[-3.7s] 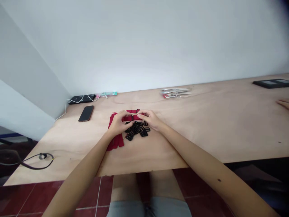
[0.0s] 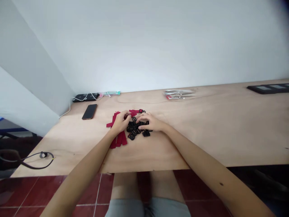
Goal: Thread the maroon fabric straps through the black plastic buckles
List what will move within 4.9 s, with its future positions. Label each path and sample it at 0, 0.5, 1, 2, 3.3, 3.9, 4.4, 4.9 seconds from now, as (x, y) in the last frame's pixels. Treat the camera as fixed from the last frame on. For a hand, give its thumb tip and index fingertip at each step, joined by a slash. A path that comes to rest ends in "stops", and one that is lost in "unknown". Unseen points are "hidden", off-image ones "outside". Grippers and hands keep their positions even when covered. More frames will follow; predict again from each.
maroon fabric strap: (126, 117) (127, 117) (129, 118) (129, 117) (138, 119) (136, 117) stops
black plastic buckle: (140, 123) (142, 121) (139, 117) (138, 116) (137, 119) (138, 118) stops
left hand: (130, 116)/(132, 117) (132, 114)/(133, 117) (136, 117)/(138, 117) (136, 115)/(136, 115) (137, 123)/(137, 116) (138, 120)/(136, 113) stops
right hand: (139, 129)/(137, 125) (138, 127)/(140, 124) (141, 117)/(141, 114) (139, 117)/(139, 116) (146, 109)/(146, 110) (139, 117)/(139, 114) (139, 119)/(138, 113) (140, 116)/(137, 111)

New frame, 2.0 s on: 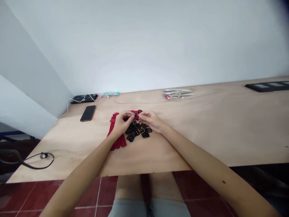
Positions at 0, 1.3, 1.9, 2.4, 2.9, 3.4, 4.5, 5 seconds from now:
maroon fabric strap: (128, 118) (137, 120) (135, 118) (136, 119) (135, 118) (134, 119) (133, 120) (138, 114)
left hand: (135, 116)/(134, 116) (136, 124)/(136, 116) (137, 121)/(135, 114) (138, 123)/(136, 115) (138, 122)/(135, 113) (139, 122)/(137, 115) (137, 121)/(137, 115) (136, 120)/(135, 113)
right hand: (138, 117)/(138, 117) (145, 109)/(145, 110) (138, 118)/(138, 114) (138, 119)/(136, 114) (139, 117)/(136, 112) (138, 119)/(136, 113) (136, 118)/(140, 119) (145, 110)/(147, 111)

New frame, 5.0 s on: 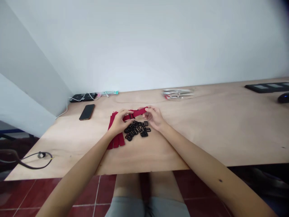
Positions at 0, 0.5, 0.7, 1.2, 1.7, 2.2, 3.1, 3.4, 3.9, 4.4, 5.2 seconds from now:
maroon fabric strap: (136, 113) (138, 116) (133, 118) (131, 119) (131, 120) (131, 118) (135, 118) (136, 118) (136, 112) (133, 116) (133, 116)
black plastic buckle: (131, 116) (133, 117) (135, 118) (134, 119) (135, 120) (135, 118) (136, 118) (137, 118) (141, 112) (139, 116) (140, 116)
black plastic buckle: (134, 115) (135, 117) (136, 118) hidden hidden hidden (139, 119) (141, 118) (144, 112) (142, 116) (143, 117)
maroon fabric strap: hidden hidden hidden hidden hidden hidden hidden hidden (118, 127) (116, 126) (111, 130)
left hand: (135, 119)/(134, 113) (135, 120)/(134, 113) (137, 122)/(136, 114) (137, 122)/(136, 116) (138, 123)/(137, 116) (136, 120)/(134, 116) (133, 115)/(134, 118) (133, 115)/(134, 118) (124, 109)/(122, 110) (118, 124)/(116, 123) (114, 122)/(114, 112)
right hand: (144, 109)/(145, 110) (141, 112)/(142, 112) (137, 116)/(137, 114) (136, 118)/(136, 117) (137, 119)/(138, 113) (136, 117)/(137, 112) (135, 122)/(133, 116) (135, 122)/(133, 115) (140, 115)/(139, 111) (139, 117)/(137, 115) (145, 125)/(144, 122)

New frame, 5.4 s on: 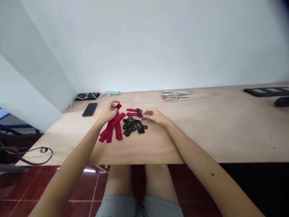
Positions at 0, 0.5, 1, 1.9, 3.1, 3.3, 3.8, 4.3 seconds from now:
maroon fabric strap: (115, 111) (128, 116) (127, 116) (130, 116) (136, 113) (136, 113) (133, 115) (132, 115)
black plastic buckle: (144, 118) (139, 114) (136, 114) (136, 113) (134, 115) (133, 113) (132, 115) (129, 119)
left hand: (118, 109)/(120, 104) (132, 114)/(135, 115) (133, 115)/(136, 115) (135, 117)/(136, 112) (135, 119)/(136, 112) (135, 116)/(135, 109) (134, 118)/(137, 112) (135, 118)/(138, 111)
right hand: (143, 117)/(142, 116) (139, 114)/(137, 111) (138, 114)/(137, 111) (137, 113)/(140, 117) (139, 111)/(138, 105) (139, 111)/(139, 110) (138, 112)/(137, 112) (136, 116)/(137, 110)

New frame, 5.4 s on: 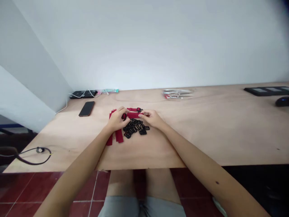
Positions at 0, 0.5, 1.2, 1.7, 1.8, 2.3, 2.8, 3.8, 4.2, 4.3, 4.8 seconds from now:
maroon fabric strap: (132, 115) (127, 115) (127, 117) (129, 118) (129, 119) (132, 117) (132, 115) (136, 116) (140, 113) stops
black plastic buckle: (124, 116) hidden hidden hidden hidden hidden hidden (131, 118) (132, 117) (131, 117) (134, 116)
black plastic buckle: hidden hidden (139, 120) (137, 119) (136, 119) (137, 117) (137, 114) (134, 117) (134, 116) (133, 116) (136, 116)
left hand: (129, 118)/(132, 114) (129, 117)/(131, 118) (132, 117)/(132, 120) (136, 120)/(137, 121) (136, 119)/(136, 121) (136, 118)/(136, 121) (136, 116)/(136, 118) (138, 120)/(138, 114) stops
right hand: (138, 115)/(139, 117) (137, 121)/(138, 120) (138, 122)/(138, 119) (135, 121)/(135, 116) (136, 119)/(135, 115) (137, 118)/(136, 115) (137, 116)/(137, 114) (140, 115)/(143, 116) (147, 110)/(149, 110) (148, 109)/(149, 109) (145, 107)/(145, 107)

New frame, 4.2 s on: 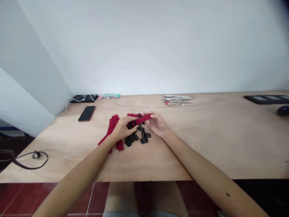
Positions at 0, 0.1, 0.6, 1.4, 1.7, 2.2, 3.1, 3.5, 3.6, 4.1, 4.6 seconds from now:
maroon fabric strap: (141, 119) (141, 119) (141, 121) (135, 121) (136, 121) (136, 121) (136, 121) (133, 121) (133, 121) (135, 121) (138, 121)
right hand: (149, 116)/(150, 116) (149, 115)/(151, 115) (146, 113)/(146, 114) (139, 121)/(137, 118) (139, 121)/(138, 116) (138, 121)/(137, 116) (138, 121)/(138, 117) (137, 122)/(139, 119) (135, 124)/(139, 122) (139, 120)/(141, 123) (146, 117)/(148, 118)

